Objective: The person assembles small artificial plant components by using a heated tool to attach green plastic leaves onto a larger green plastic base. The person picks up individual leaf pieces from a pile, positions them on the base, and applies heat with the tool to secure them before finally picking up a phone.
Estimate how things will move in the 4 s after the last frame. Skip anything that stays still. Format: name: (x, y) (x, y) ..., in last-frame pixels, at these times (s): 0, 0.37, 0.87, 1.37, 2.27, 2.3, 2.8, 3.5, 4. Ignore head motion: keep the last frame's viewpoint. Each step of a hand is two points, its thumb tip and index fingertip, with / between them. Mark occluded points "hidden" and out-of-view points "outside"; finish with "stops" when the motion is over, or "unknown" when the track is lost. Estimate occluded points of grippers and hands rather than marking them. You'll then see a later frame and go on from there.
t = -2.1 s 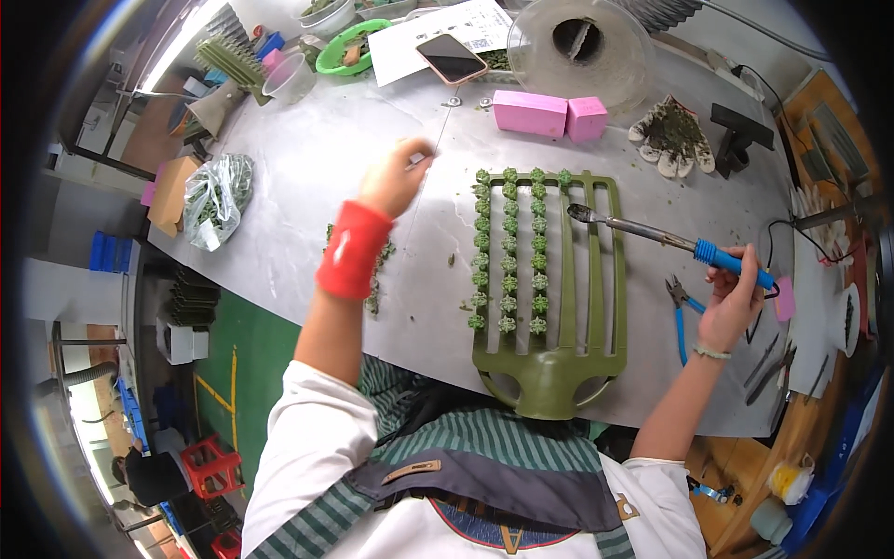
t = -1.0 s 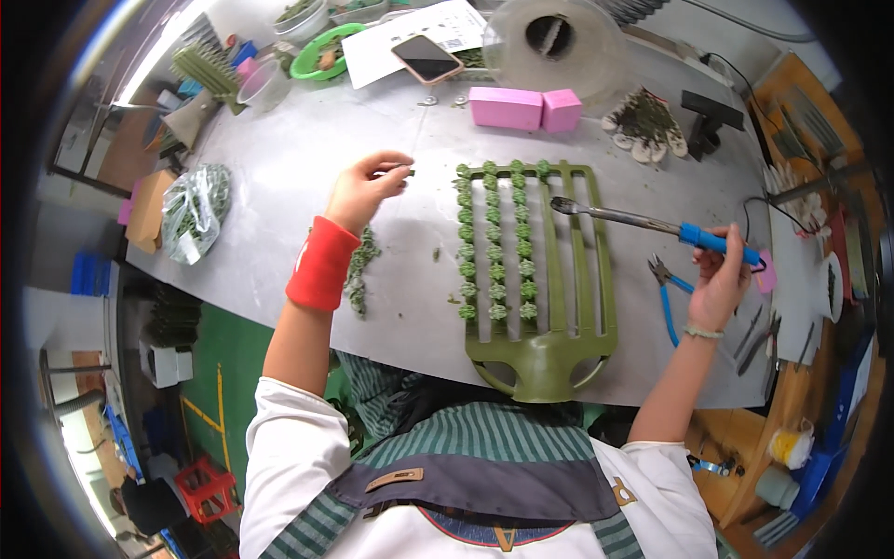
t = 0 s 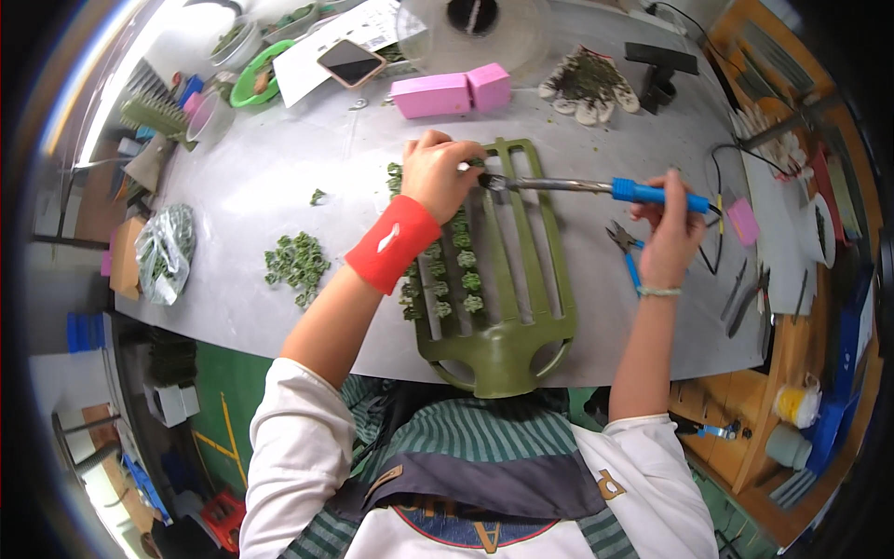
blue-handled soldering iron: (595, 187) (604, 199) (609, 200) (594, 194) (614, 222) (616, 221) (623, 222) (625, 229) (620, 234)
green plastic leaf piece: (317, 196) (360, 187) (437, 177) (488, 178) stops
green plastic leaf piece: hidden hidden hidden hidden (267, 249) (267, 244) (407, 196) (490, 198) (488, 201)
left hand: (477, 171)/(482, 156) (333, 179)/(334, 167) (445, 187)/(452, 170) (488, 184)/(489, 170) (280, 247)/(273, 245) (279, 246)/(273, 241) (418, 207)/(422, 187) (494, 206)/(495, 185) (284, 238)/(292, 226)
right hand: (674, 178)/(655, 185) (694, 186)/(673, 196) (697, 189)/(678, 200) (673, 183)/(655, 192) (708, 201)/(689, 216) (709, 202)/(689, 216) (712, 207)/(693, 219) (711, 214)/(694, 223) (713, 213)/(694, 227)

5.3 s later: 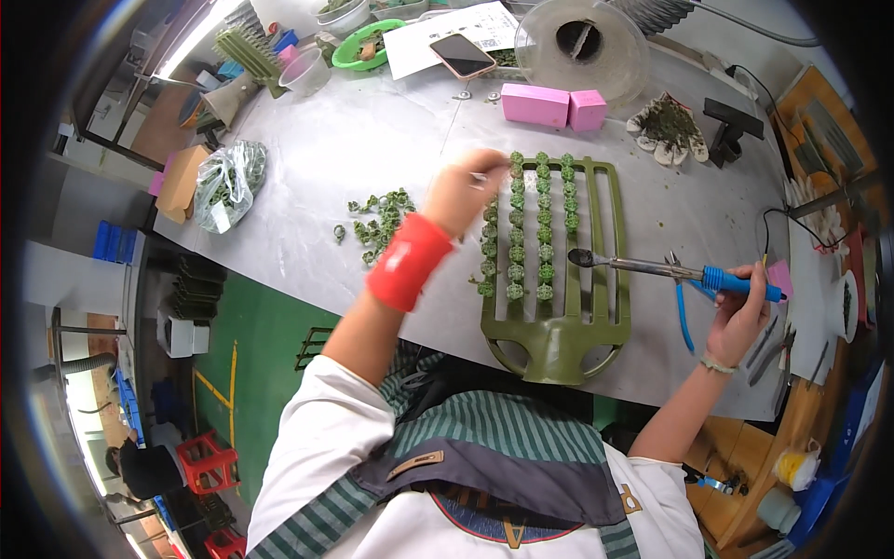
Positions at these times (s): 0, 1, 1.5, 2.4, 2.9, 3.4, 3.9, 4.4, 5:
blue-handled soldering iron: (679, 273) (672, 266) (683, 285) (678, 280) (687, 292) (685, 295) (678, 291) (685, 299) (689, 309)
green plastic leaf piece: (338, 232) (338, 232) (338, 232) (338, 232) (338, 232) (342, 225) (564, 275) stops
left hand: (505, 176)/(504, 166) (569, 246)/(575, 229) (508, 188)/(507, 174) (563, 264)/(572, 246) (567, 259)/(575, 242) (348, 228)/(341, 219) (559, 281)/(569, 264) (566, 282)/(570, 264) (362, 251)/(365, 234)
right hand: (761, 267)/(743, 277) (745, 263)/(730, 273) (766, 278)/(748, 287) (752, 274)/(736, 283) (769, 283)/(752, 292) (771, 283)/(752, 293) (759, 281)/(742, 290) (766, 286)/(747, 297) (774, 295)/(760, 304)

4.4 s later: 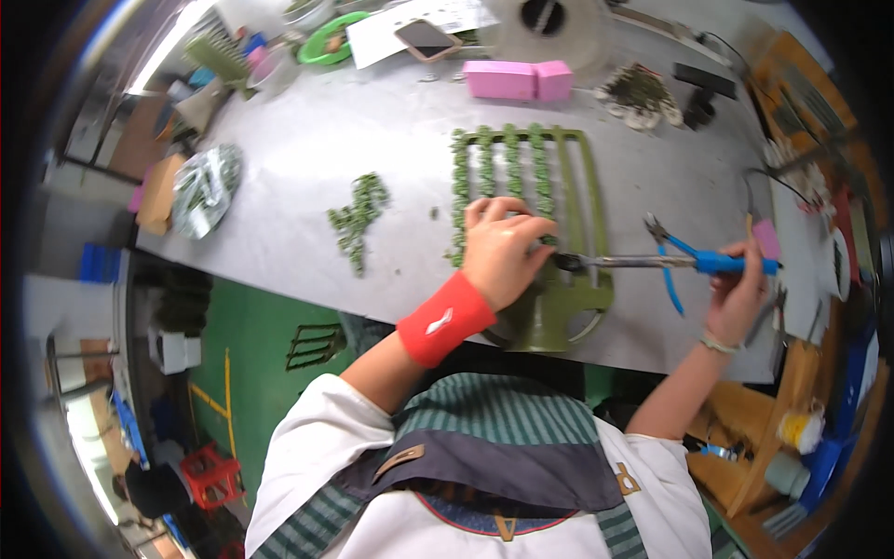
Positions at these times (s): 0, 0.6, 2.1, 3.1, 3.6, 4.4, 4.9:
blue-handled soldering iron: (670, 261) (676, 271) (688, 273) (683, 187) (655, 166) (659, 179) (669, 182)
green plastic leaf piece: hidden hidden hidden (451, 124) (556, 123) (561, 131) (561, 131)
left hand: (547, 249)/(550, 231) (343, 234)/(345, 217) (381, 249)/(370, 240) (454, 130)/(459, 124) (559, 134)/(563, 122) (420, 105)/(420, 99) (446, 105)/(451, 105)
right hand: (754, 244)/(735, 256) (763, 252)/(749, 262) (777, 256)/(760, 267) (759, 193)/(742, 199) (721, 171)/(705, 178) (736, 182)/(719, 188) (744, 185)/(727, 192)

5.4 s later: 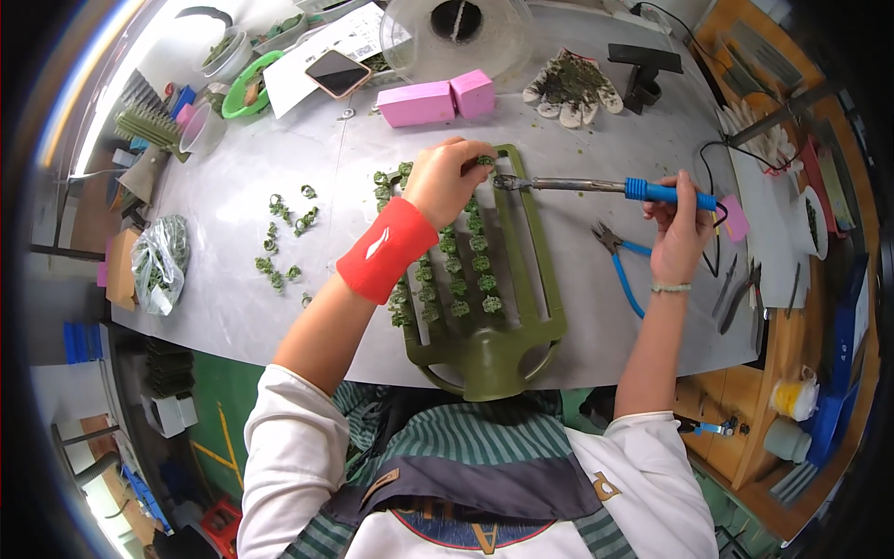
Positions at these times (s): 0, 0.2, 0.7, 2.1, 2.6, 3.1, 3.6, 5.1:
blue-handled soldering iron: (608, 186) (604, 184) (619, 197) (626, 211) (625, 214) (614, 209) (629, 225) (638, 242)
green plastic leaf piece: hidden hidden hidden hidden (310, 194) (499, 194) stops
left hand: (486, 167)/(491, 154) (493, 171)/(494, 157) (497, 162)/(491, 144) (487, 172)/(480, 155) (319, 199)/(315, 190) (499, 202)/(503, 185) (407, 169)/(411, 162) (431, 186)/(430, 167)
right hand: (686, 177)/(668, 186) (677, 175)/(660, 183) (702, 189)/(684, 196) (710, 199)/(692, 210) (710, 199)/(691, 209) (693, 197)/(675, 207) (719, 209)/(700, 222) (728, 224)/(708, 236)

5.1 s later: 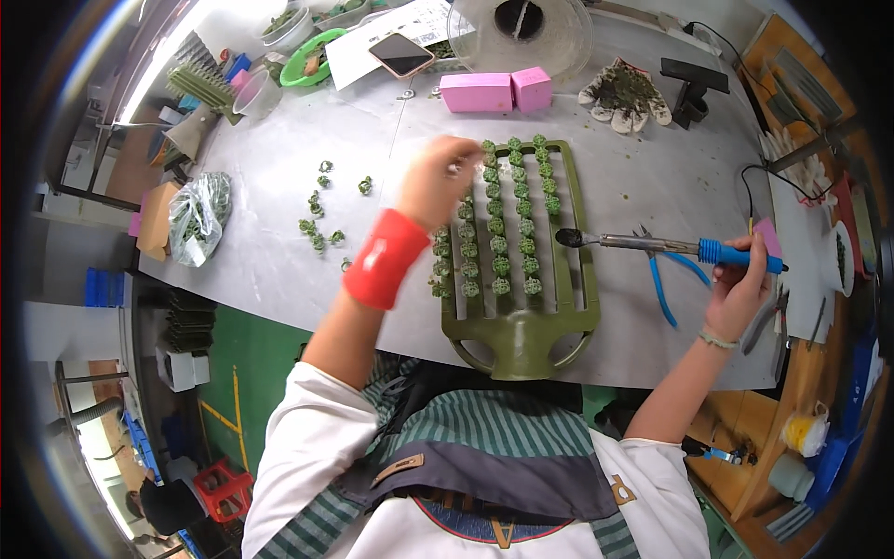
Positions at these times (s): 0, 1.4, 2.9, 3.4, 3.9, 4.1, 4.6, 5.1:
blue-handled soldering iron: (675, 246) (664, 241) (676, 259) (688, 271) stops
green plastic leaf piece: hidden hidden (545, 237) (565, 238) stops
left hand: (483, 169)/(482, 151) (555, 231)/(561, 214) (548, 252)/(555, 234) (564, 251)/(568, 230) (326, 241)/(312, 237) (327, 237)/(319, 226) (338, 233)/(334, 210) (353, 260)/(338, 254)
right hand: (760, 237)/(741, 246) (739, 231)/(721, 242) (759, 248)/(741, 258) (771, 261)/(752, 270) stops

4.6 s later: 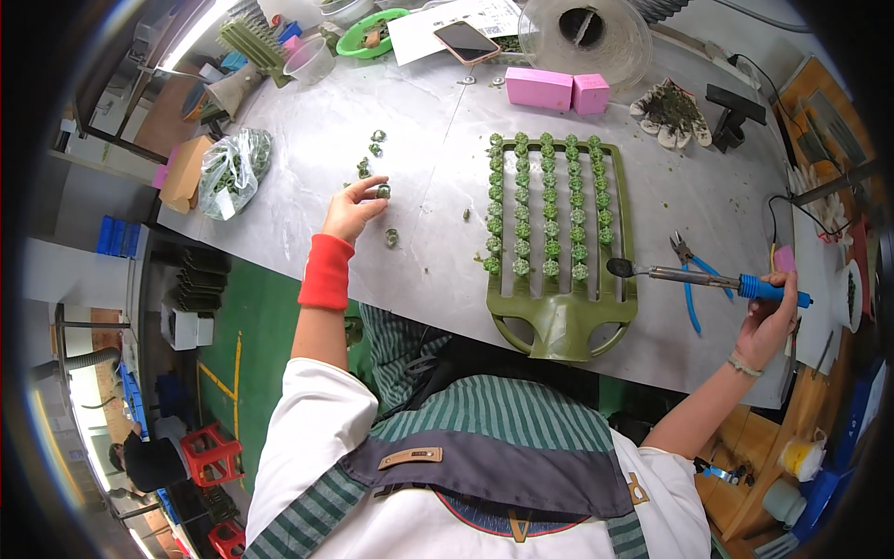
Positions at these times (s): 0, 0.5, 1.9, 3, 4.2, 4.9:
blue-handled soldering iron: (715, 281) (715, 282) (712, 282) (716, 293) (729, 301) (723, 218)
green plastic leaf piece: hidden hidden hidden (384, 177) (611, 273) (611, 273)
green plastic leaf piece: (391, 236) (391, 236) (391, 236) (391, 236) (391, 236) (541, 131)
left hand: (386, 200)/(384, 178) (396, 230)/(381, 223) (595, 260)/(606, 241) (389, 178)/(378, 181) (588, 254)/(590, 232) (540, 147)/(542, 131)
right hand: (796, 275)/(779, 285) (795, 277)/(778, 284) (790, 278)/(771, 285) (797, 285)/(781, 295) (807, 299)/(790, 303) (792, 233)/(775, 237)

